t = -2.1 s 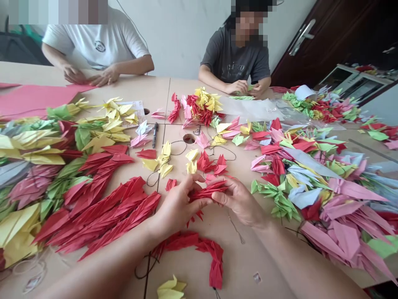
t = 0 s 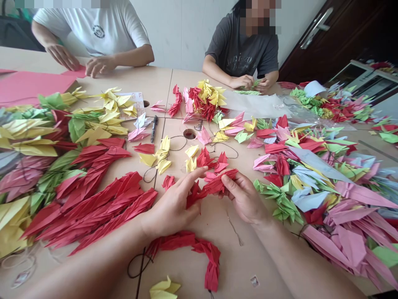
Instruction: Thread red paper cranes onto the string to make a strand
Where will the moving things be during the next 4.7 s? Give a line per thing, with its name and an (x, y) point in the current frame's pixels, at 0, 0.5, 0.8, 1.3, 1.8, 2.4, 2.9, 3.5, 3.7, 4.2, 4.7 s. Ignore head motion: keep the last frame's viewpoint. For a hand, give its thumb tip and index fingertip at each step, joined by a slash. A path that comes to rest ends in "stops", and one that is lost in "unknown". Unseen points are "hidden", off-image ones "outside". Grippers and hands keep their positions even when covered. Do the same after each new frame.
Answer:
left hand: (192, 202)/(207, 171) (201, 193)/(206, 175) (201, 192)/(204, 179) (201, 193)/(204, 184) (199, 189)/(201, 188) (205, 190)/(203, 190) (204, 194)/(203, 191) (205, 194)/(203, 189) (204, 192)/(201, 187) (205, 193)/(204, 190) (206, 194)/(206, 193)
right hand: (221, 176)/(216, 178) (223, 174)/(218, 178) (224, 174)/(218, 179) (222, 175)/(219, 179) (225, 176)/(220, 178) (221, 178)/(217, 181) (221, 179)/(216, 179) (217, 183)/(214, 184) (216, 183)/(213, 186) (216, 190)/(211, 177) (210, 196)/(211, 192)

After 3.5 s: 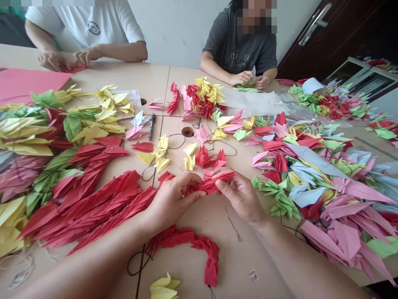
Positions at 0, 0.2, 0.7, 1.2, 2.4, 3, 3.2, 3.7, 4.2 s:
left hand: (203, 191)/(202, 187) (203, 190)/(200, 185) (203, 190)/(203, 188) (204, 192)/(204, 190) (191, 191)/(204, 178) (193, 189)/(204, 184) (192, 189)/(203, 186) (189, 190)/(199, 186) (192, 189)/(201, 191)
right hand: (215, 180)/(213, 182) (215, 181)/(212, 183) (215, 187)/(210, 175) (209, 193)/(210, 190) (219, 176)/(221, 176) stops

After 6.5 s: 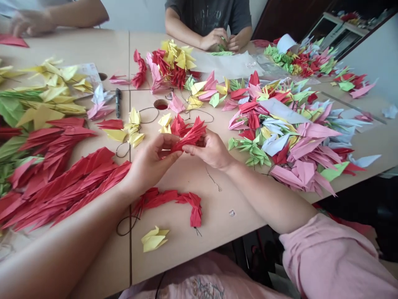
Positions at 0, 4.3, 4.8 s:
strand of red paper cranes being threaded: (190, 139) (186, 156) (186, 156)
left hand: (184, 150)/(180, 143) (178, 156)/(183, 155) (178, 154)/(182, 155)

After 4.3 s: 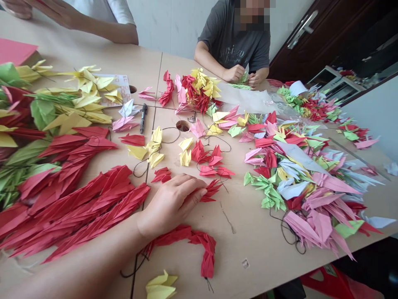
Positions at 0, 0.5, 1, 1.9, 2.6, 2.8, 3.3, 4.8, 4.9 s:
strand of red paper cranes being threaded: (208, 190) (208, 191) (206, 193) (202, 198) (201, 199) (203, 199) (205, 200) (230, 193) (230, 192)
small stack of red paper cranes: (162, 175) (162, 175) (162, 175) (168, 182) (170, 190) (174, 192) (178, 197) (179, 186) (180, 187)
left hand: (202, 191)/(206, 189) (203, 190)/(206, 190) (200, 189)/(207, 180) (157, 187)/(175, 167) (171, 191)/(176, 187) (174, 195)/(178, 192) (181, 200)/(185, 193) (179, 192)/(184, 163) (179, 194)/(185, 163)

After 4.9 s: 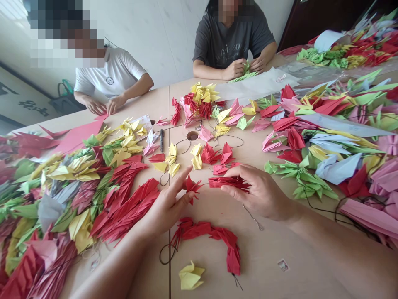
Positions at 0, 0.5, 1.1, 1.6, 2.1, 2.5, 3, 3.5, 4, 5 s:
strand of red paper cranes being threaded: (228, 183) (226, 188) (221, 194) (220, 201) (220, 202) (223, 193) (223, 190) stops
small stack of red paper cranes: (192, 187) (194, 191) (197, 197) (200, 202) (204, 201) (206, 200) (200, 196) (197, 194) (197, 196) (197, 191)
left hand: (191, 193)/(192, 166) (192, 196)/(193, 169) (199, 201)/(205, 178) (204, 207)/(208, 177) (207, 207)/(215, 179) (209, 206)/(204, 173) (203, 203)/(204, 177) (198, 198)/(201, 190) (194, 198)/(193, 202) (192, 195)/(194, 198)
right hand: (223, 185)/(224, 182) (221, 188)/(223, 187) (218, 197)/(218, 194) (216, 209)/(215, 201) (213, 214)/(210, 199) (217, 196)/(217, 195) (219, 191)/(217, 189) stops

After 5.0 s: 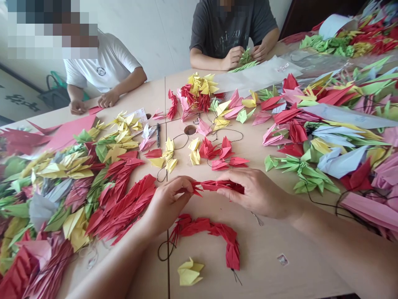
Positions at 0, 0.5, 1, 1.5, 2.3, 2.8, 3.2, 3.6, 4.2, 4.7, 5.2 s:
strand of red paper cranes being threaded: (222, 186) (221, 190) (218, 193) (218, 190) (222, 187) (220, 186) (221, 186) (223, 186) (222, 186) (221, 187) (220, 189)
left hand: (190, 191)/(192, 195) (196, 198)/(197, 202) (201, 197)/(200, 193) (197, 193)/(207, 185) (204, 195)/(216, 185) (205, 196)/(213, 182) (204, 196)/(216, 188) (203, 195)/(214, 187) (200, 195)/(216, 190) (201, 196)/(215, 191) (204, 197)/(213, 183)
right hand: (219, 188)/(217, 187) (217, 192)/(215, 189) (217, 197)/(214, 193) (222, 200)/(211, 178) (225, 190)/(209, 181) (223, 190)/(210, 179) (222, 192)/(209, 180) (230, 189)/(216, 177) (230, 184)/(213, 184) (226, 197)/(214, 180) (223, 192)/(212, 184)

